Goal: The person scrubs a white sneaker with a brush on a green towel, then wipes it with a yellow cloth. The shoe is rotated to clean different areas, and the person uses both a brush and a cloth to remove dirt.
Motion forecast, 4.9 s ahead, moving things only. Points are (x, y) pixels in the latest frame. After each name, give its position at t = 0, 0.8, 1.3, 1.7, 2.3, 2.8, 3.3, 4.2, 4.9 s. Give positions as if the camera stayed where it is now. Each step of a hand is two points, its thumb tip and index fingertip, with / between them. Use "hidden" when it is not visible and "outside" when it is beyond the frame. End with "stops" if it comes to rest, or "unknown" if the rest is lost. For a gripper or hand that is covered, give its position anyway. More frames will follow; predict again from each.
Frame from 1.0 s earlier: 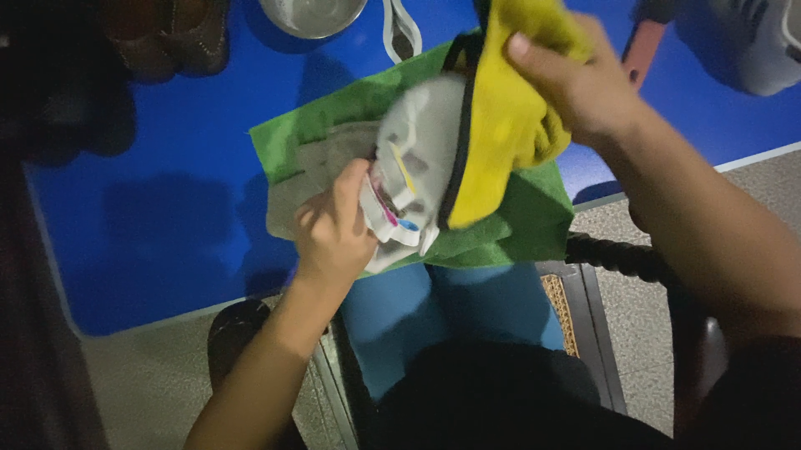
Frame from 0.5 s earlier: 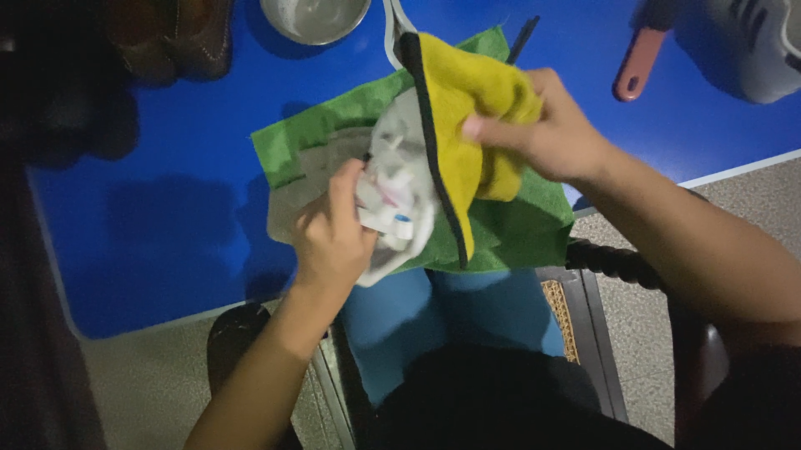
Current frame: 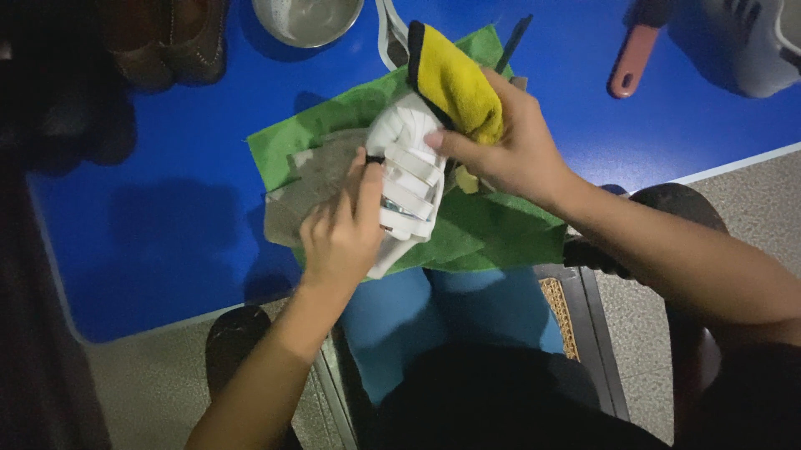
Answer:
white sneaker: (403, 181) (402, 184) (399, 178) (375, 188) (379, 175) (390, 185) (383, 162) (369, 182) (379, 182)
yellow cloth with black trim: (456, 85) (446, 98) (502, 66) (523, 55) (548, 43) (539, 46) (529, 51) (479, 53) outside
left hand: (368, 181)/(374, 164) (361, 196)/(368, 168) (365, 200)/(357, 162) (339, 186)/(318, 169) (374, 200)/(358, 188) (374, 202)/(338, 179) (407, 186)/(366, 143) (411, 204)/(397, 143) (420, 206)/(400, 146)
right hand: (429, 141)/(443, 96) (443, 138)/(432, 107) (542, 1)/(541, 4) unknown

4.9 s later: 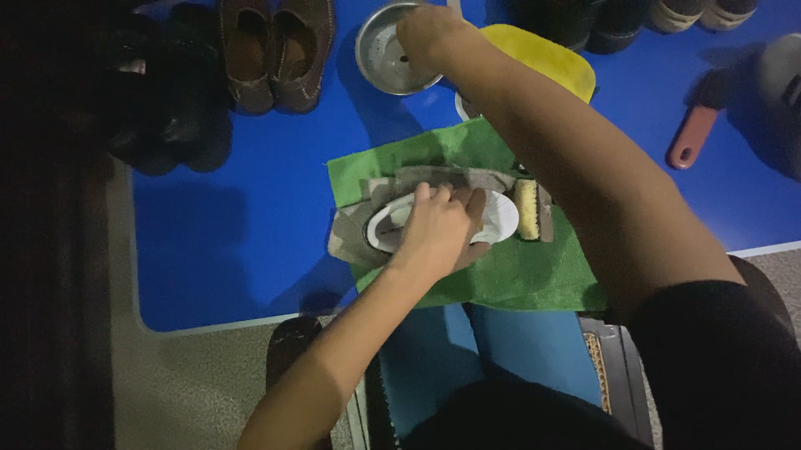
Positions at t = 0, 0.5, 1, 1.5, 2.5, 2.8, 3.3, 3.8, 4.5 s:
white sneaker: (451, 219) (449, 221) (472, 202) (470, 198) (496, 181) (518, 228) (532, 243) (540, 252) (537, 272)
yellow cloth with black trim: (538, 60) (502, 58) (607, 132) (579, 173) (589, 183) (583, 189) (606, 182) (605, 179) (612, 187)
left hand: (486, 245)/(476, 189) (481, 248)/(474, 193) (495, 226)/(468, 182) (481, 218)/(479, 171) (516, 214)/(463, 157) (508, 220)/(464, 162) (538, 238)/(520, 200) (545, 240)/(518, 217) (539, 246)/(517, 220)
right hand: (411, 67)/(415, 49) (425, 44)/(428, 30) (587, 142)/(565, 118) (537, 205)/(517, 199) (550, 198)/(536, 179) (564, 184)/(556, 168) (552, 224)/(550, 208) (559, 217)/(558, 196) (575, 240)/(562, 216)

